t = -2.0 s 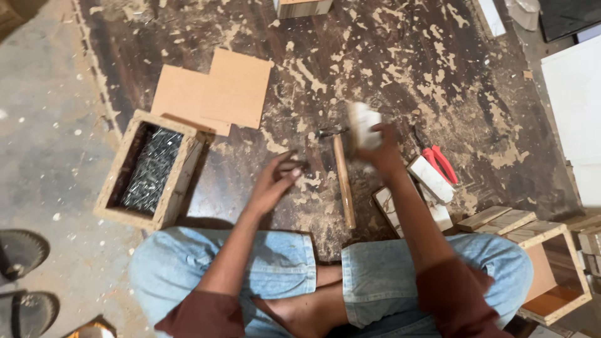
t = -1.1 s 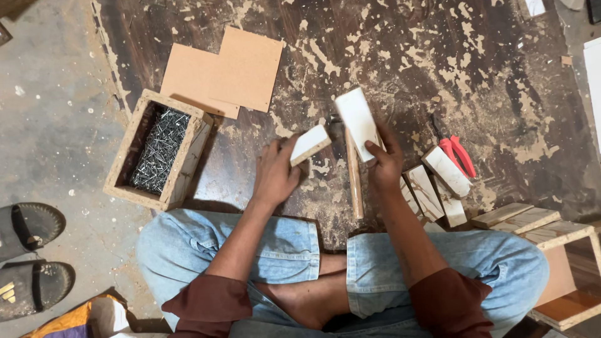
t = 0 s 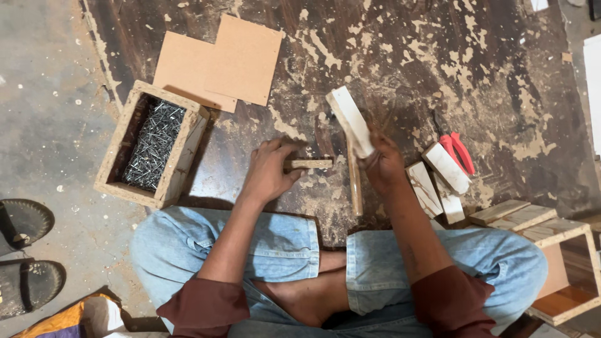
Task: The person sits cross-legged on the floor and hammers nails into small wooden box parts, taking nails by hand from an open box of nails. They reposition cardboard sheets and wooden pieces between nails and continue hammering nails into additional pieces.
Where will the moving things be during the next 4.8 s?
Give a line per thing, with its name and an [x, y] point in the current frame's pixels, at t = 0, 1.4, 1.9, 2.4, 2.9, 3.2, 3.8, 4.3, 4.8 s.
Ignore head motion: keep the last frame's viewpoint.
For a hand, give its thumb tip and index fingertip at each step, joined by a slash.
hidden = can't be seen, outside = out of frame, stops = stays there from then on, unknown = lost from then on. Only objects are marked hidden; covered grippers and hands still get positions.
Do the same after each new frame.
tan fibreboard sheet: [245, 60] [237, 52] [266, 95] [346, 100] [317, 108] [314, 110] stops
white laminated wood block: [308, 164] [290, 163] [300, 162] [309, 162] [310, 154] [311, 154] [311, 154] hidden hidden
white laminated wood block: [351, 122] [304, 82] [304, 82] [304, 82] hidden hidden hidden hidden hidden
left hand: [301, 175]/[298, 147] [269, 153]/[260, 131] [258, 133]/[268, 120] [291, 167]/[294, 148] [291, 163]/[291, 149] [291, 162]/[287, 146] [285, 158]/[284, 144] [282, 154]/[285, 146] [275, 151]/[275, 141]
right hand: [372, 133]/[364, 123] [245, 89]/[231, 66] [314, 151]/[309, 142] [364, 131]/[364, 117] [340, 139]/[340, 123] [338, 141]/[339, 121] [338, 152]/[338, 136] [342, 152]/[336, 144] [342, 153]/[336, 144]

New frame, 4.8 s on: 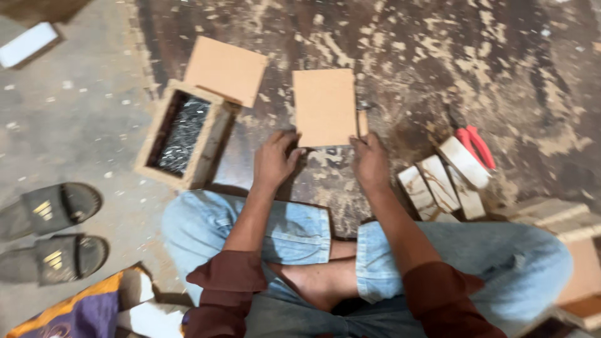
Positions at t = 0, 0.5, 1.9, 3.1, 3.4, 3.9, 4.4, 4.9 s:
wooden-handled hammer: [363, 122] [363, 122] [363, 122] [363, 122] [363, 122] [363, 122] [384, 157] [367, 171]
small metal nail: hidden hidden hidden [267, 143] [297, 144] [351, 147] [351, 141] [348, 140]
left hand: [292, 145]/[292, 136] [193, 125]/[192, 119] [263, 141]/[266, 133] [268, 149]/[270, 139] [299, 143]/[306, 140] [348, 145]/[352, 140] [348, 144]/[352, 129] [348, 146]/[351, 127]
right hand: [356, 148]/[351, 139] [357, 146]/[353, 139] [356, 145]/[352, 138] [357, 148]/[351, 138] [357, 147]/[352, 139] [359, 148]/[359, 141] [374, 171]/[379, 166] [367, 200]/[371, 201]

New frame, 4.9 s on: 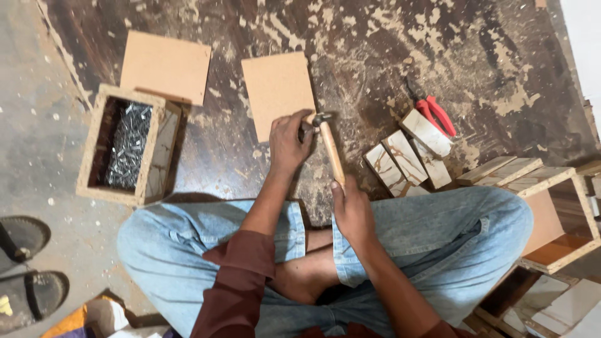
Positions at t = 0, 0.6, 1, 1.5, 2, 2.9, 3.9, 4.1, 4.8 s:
wooden-handled hammer: [332, 155] [341, 165] [326, 156] [343, 150] [333, 152] [325, 153] [294, 166] [289, 166] [296, 162]
small metal nail: hidden hidden hidden hidden hidden [245, 132] [269, 135] [267, 133] hidden
left hand: [310, 131]/[310, 111] [302, 135]/[307, 101] [299, 133]/[303, 99] [291, 131]/[298, 101] [230, 143]/[231, 143] [247, 138]/[245, 122] [267, 138]/[262, 118] [267, 137]/[263, 118] [263, 137]/[262, 133]
right hand: [335, 184]/[340, 185] [334, 193]/[339, 185] [329, 191]/[334, 182] [338, 182]/[341, 182] [327, 180]/[326, 178] [317, 184]/[320, 178] [312, 196]/[315, 186] [311, 195]/[316, 185] [319, 193]/[322, 187]

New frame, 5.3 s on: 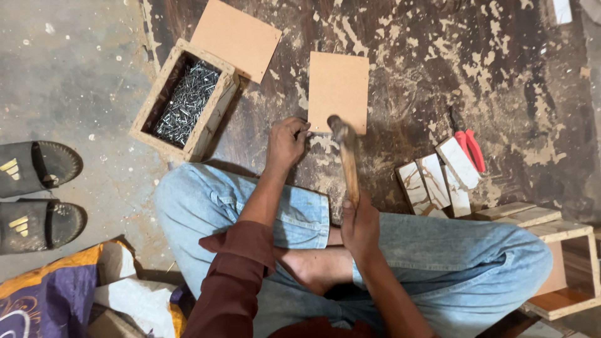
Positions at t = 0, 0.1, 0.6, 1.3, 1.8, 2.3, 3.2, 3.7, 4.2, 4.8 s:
wooden-handled hammer: [347, 161] [333, 161] [349, 155] [406, 118] stops
tan fibreboard sheet: [338, 93] [338, 93] [341, 94] [375, 161] [438, 111] [353, 102] [335, 99] stops
white laminated wood block: hidden hidden hidden hidden [399, 76] [320, 78] hidden hidden hidden hidden
white laminated wood block: hidden hidden hidden [342, 70] [340, 83] [321, 134] [334, 140] stops
left hand: [306, 130]/[307, 127] [306, 130]/[307, 126] [309, 131]/[310, 126] [330, 158]/[334, 153] [315, 75]/[317, 74] [305, 140]/[312, 129] [307, 140]/[309, 124] [302, 140]/[311, 130] [305, 137]/[311, 129] [215, 93]/[216, 77]
right hand: [346, 195]/[349, 189] [345, 193]/[351, 183] [346, 188]/[349, 187] [412, 154]/[430, 134] [454, 147]/[462, 131] [376, 128]/[378, 120] [355, 141]/[359, 121] [360, 141]/[359, 128] stops

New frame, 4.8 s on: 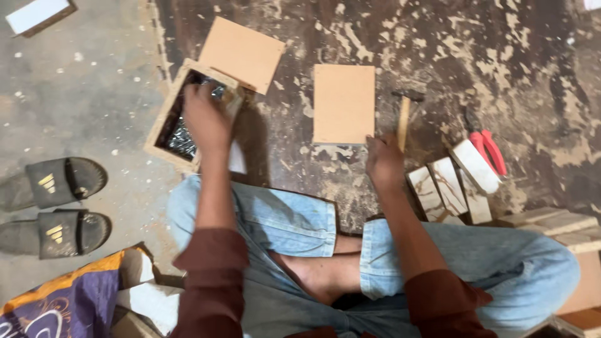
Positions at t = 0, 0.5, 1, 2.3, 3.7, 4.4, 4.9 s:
wooden-handled hammer: [404, 127] [404, 127] [404, 127] [404, 127] [407, 131] [383, 173] [394, 173]
small metal nail: hidden hidden hidden [286, 133] [368, 145] [366, 142] hidden
left hand: [222, 106]/[222, 92] [202, 103]/[203, 99] [218, 94]/[219, 93] [286, 126]/[294, 116] [364, 145]/[368, 142] [361, 144]/[370, 125] [354, 146]/[372, 116]
right hand: [373, 145]/[369, 136] [372, 141]/[371, 140] [371, 144]/[370, 138] [368, 146]/[367, 140] [388, 154]/[404, 142] [374, 212]/[371, 216] [385, 215]/[378, 217]

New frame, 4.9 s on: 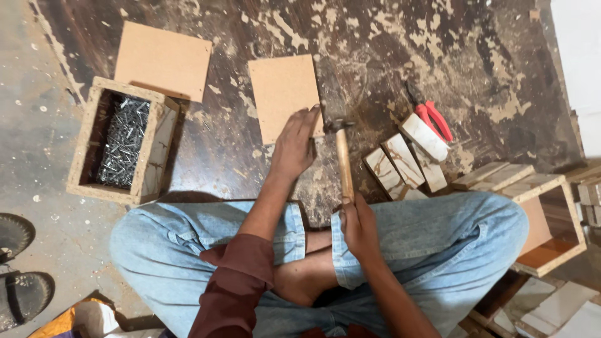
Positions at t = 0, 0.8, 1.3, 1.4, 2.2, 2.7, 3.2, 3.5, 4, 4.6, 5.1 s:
wooden-handled hammer: [344, 163] [353, 162] [337, 154] [332, 153] [325, 157] [321, 159] [301, 167] [310, 160] [309, 161] [305, 158] [341, 128]
left hand: [305, 138]/[316, 105] [303, 140]/[305, 95] [210, 113]/[206, 117] [202, 112]/[200, 119] [272, 138]/[276, 133] [269, 139]/[272, 120] [271, 137]/[267, 111] [267, 142]/[262, 123] [265, 140]/[262, 124] [265, 141]/[259, 124] [273, 143]/[270, 128]
right hand: [347, 202]/[341, 205] [342, 194]/[343, 197] [334, 186]/[332, 192] [330, 186]/[330, 190] [318, 189]/[323, 186] [319, 189]/[323, 188] [312, 195]/[316, 192] [319, 192]/[320, 195] [321, 195]/[321, 198] [314, 191]/[320, 188] [334, 161]/[341, 154]

